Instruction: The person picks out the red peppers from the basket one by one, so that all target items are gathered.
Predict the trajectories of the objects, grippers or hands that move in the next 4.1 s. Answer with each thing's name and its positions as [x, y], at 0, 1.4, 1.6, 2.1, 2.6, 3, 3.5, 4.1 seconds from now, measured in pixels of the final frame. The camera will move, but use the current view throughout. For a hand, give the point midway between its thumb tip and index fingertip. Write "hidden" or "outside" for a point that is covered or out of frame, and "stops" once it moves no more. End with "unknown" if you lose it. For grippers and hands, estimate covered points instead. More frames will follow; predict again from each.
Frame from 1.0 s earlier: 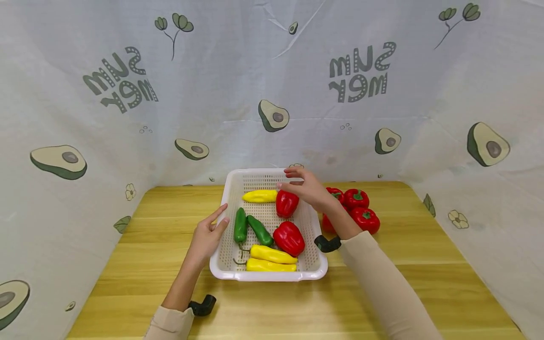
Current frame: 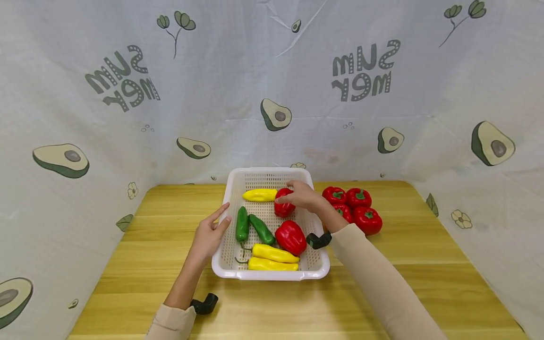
red bell pepper: [285, 202] [273, 211] [272, 212] [269, 211] [275, 205] [291, 203] [318, 204] [345, 217]
right hand: [292, 193] [280, 206] [279, 204] [277, 205] [284, 201] [301, 201] [331, 203] [359, 215]

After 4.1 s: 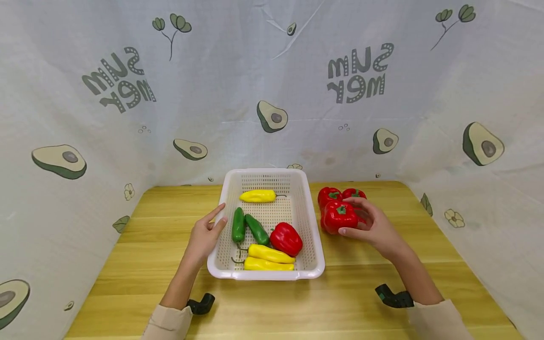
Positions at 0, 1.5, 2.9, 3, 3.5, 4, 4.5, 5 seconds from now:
red bell pepper: [339, 217] [336, 246] stops
red bell pepper: [286, 239] [286, 239] [286, 239] [286, 239] [286, 239] [286, 239] [276, 242] [270, 238]
right hand: [354, 215] [353, 246] [323, 217] [315, 217] [287, 219] [274, 225] [275, 238] [273, 235]

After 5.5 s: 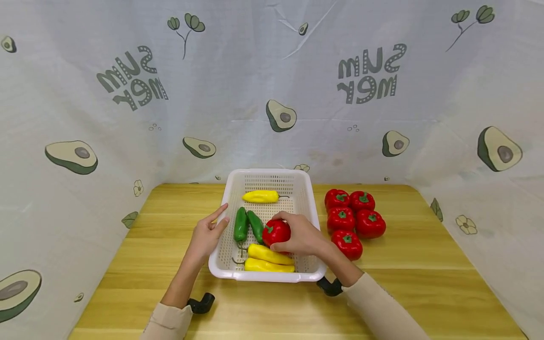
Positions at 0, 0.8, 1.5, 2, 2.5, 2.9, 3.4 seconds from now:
red bell pepper: [277, 235] [287, 221] [337, 223] [365, 225] [382, 235] [379, 242] [379, 246]
right hand: [280, 236] [294, 222] [345, 220] [373, 223] [391, 231] [389, 237] [389, 242]

